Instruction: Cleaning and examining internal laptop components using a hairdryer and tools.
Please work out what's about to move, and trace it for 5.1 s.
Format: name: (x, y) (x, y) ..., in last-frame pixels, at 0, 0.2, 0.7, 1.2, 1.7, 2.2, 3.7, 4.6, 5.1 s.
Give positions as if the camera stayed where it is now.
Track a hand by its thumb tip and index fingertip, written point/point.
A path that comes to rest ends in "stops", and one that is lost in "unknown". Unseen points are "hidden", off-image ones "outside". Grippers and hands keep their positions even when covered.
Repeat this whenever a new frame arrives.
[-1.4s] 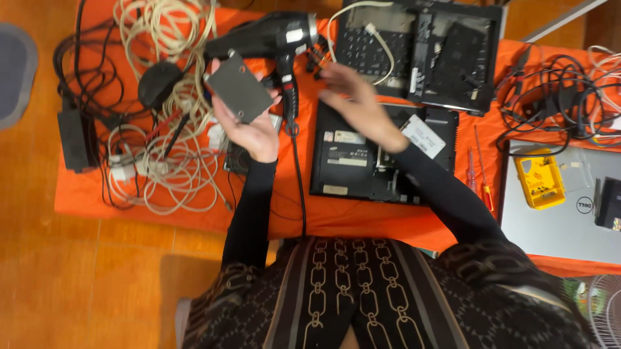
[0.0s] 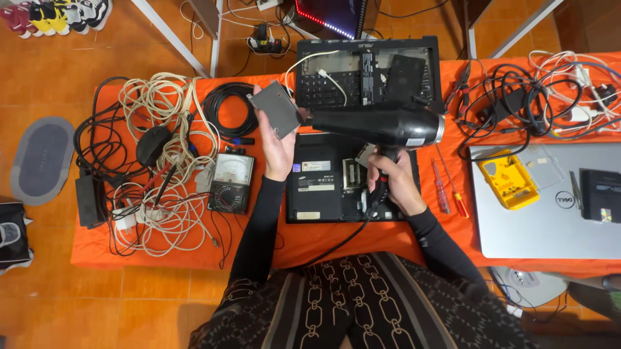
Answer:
black hair dryer: (388, 126) (396, 132) (402, 135) (402, 141) (408, 136) (413, 133) stops
dark grey drive caddy: (278, 110) (292, 118) (298, 124) (306, 124) (316, 126) (315, 128) (320, 128) stops
left hand: (259, 114)/(258, 88) (271, 120)/(275, 94) (284, 127)/(283, 102) (295, 130)/(294, 101) (327, 144)/(312, 107) (322, 141)/(316, 110) (317, 141)/(319, 115) stops
right hand: (373, 157)/(373, 158) (380, 162)/(379, 161) (388, 166)/(387, 165) (385, 170)/(385, 173) (388, 167)/(390, 166) (393, 163)/(395, 161) stops

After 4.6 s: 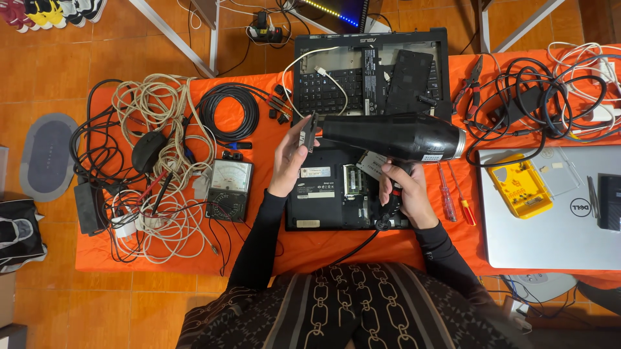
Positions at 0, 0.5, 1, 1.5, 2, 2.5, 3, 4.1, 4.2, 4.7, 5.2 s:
dark grey drive caddy: (309, 133) (309, 133) (310, 133) (310, 132) (310, 132) (311, 133) (311, 133) (311, 131) (309, 131) (303, 132) (293, 127)
left hand: (306, 148)/(308, 118) (307, 149)/(309, 119) (307, 149)/(309, 119) (308, 149)/(310, 119) (309, 149)/(310, 120) (309, 149)/(310, 118) (311, 150)/(311, 119) (312, 148)/(311, 118) (311, 146)/(307, 114) (308, 146)/(295, 111) (296, 146)/(279, 107)

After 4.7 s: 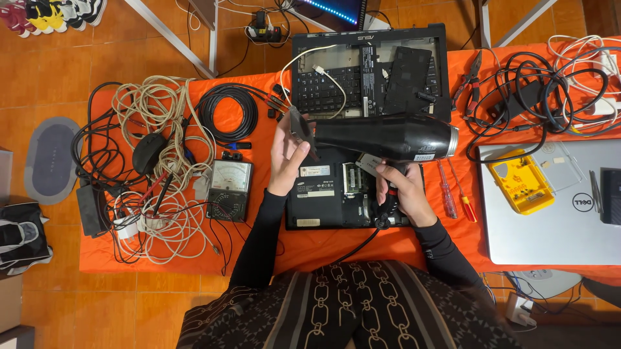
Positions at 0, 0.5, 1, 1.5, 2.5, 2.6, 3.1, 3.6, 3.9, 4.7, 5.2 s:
dark grey drive caddy: (302, 131) (292, 126) (284, 133) (291, 134) (299, 136) (299, 138) (300, 135) (303, 134) stops
left hand: (308, 145)/(294, 111) (295, 145)/(278, 106) (275, 149)/(283, 119) (283, 144)/(295, 118) (287, 141)/(302, 120) (287, 142)/(302, 120) (287, 139)/(303, 120) (291, 137)/(305, 123) stops

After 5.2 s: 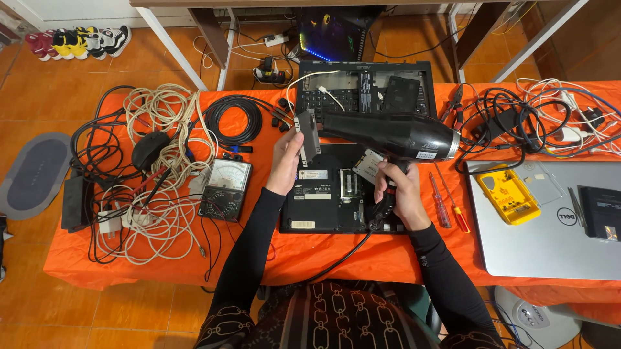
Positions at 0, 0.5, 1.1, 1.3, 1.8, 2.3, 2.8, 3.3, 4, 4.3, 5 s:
left hand: (298, 134)/(312, 125) (301, 135)/(314, 127) (311, 140)/(309, 116) (313, 141)/(312, 117) (313, 141)/(312, 118) (313, 142)/(313, 120) (309, 139)/(313, 122) (307, 138)/(311, 120) (311, 142)/(311, 118) (309, 142)/(310, 117) (313, 144)/(302, 112)

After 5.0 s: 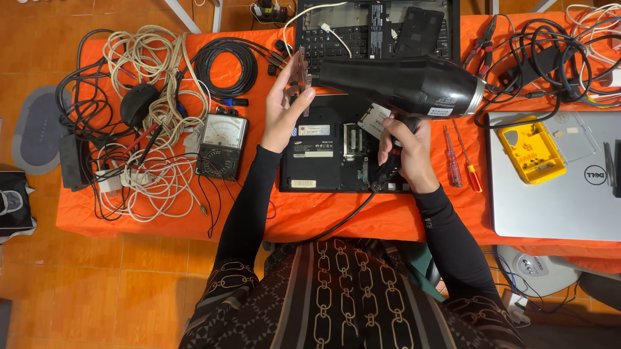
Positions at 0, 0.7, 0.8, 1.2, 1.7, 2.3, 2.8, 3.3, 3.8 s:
black hair dryer: (415, 84) (412, 86) (412, 86) (413, 79) (406, 83) (402, 88) (405, 87) stops
left hand: (311, 92)/(299, 52) (304, 87)/(293, 51) (304, 87)/(293, 51) (306, 88)/(292, 51) (300, 86)/(287, 49) (298, 85)/(282, 48) (299, 87)/(291, 53) (300, 89)/(296, 55) (301, 88)/(296, 56)

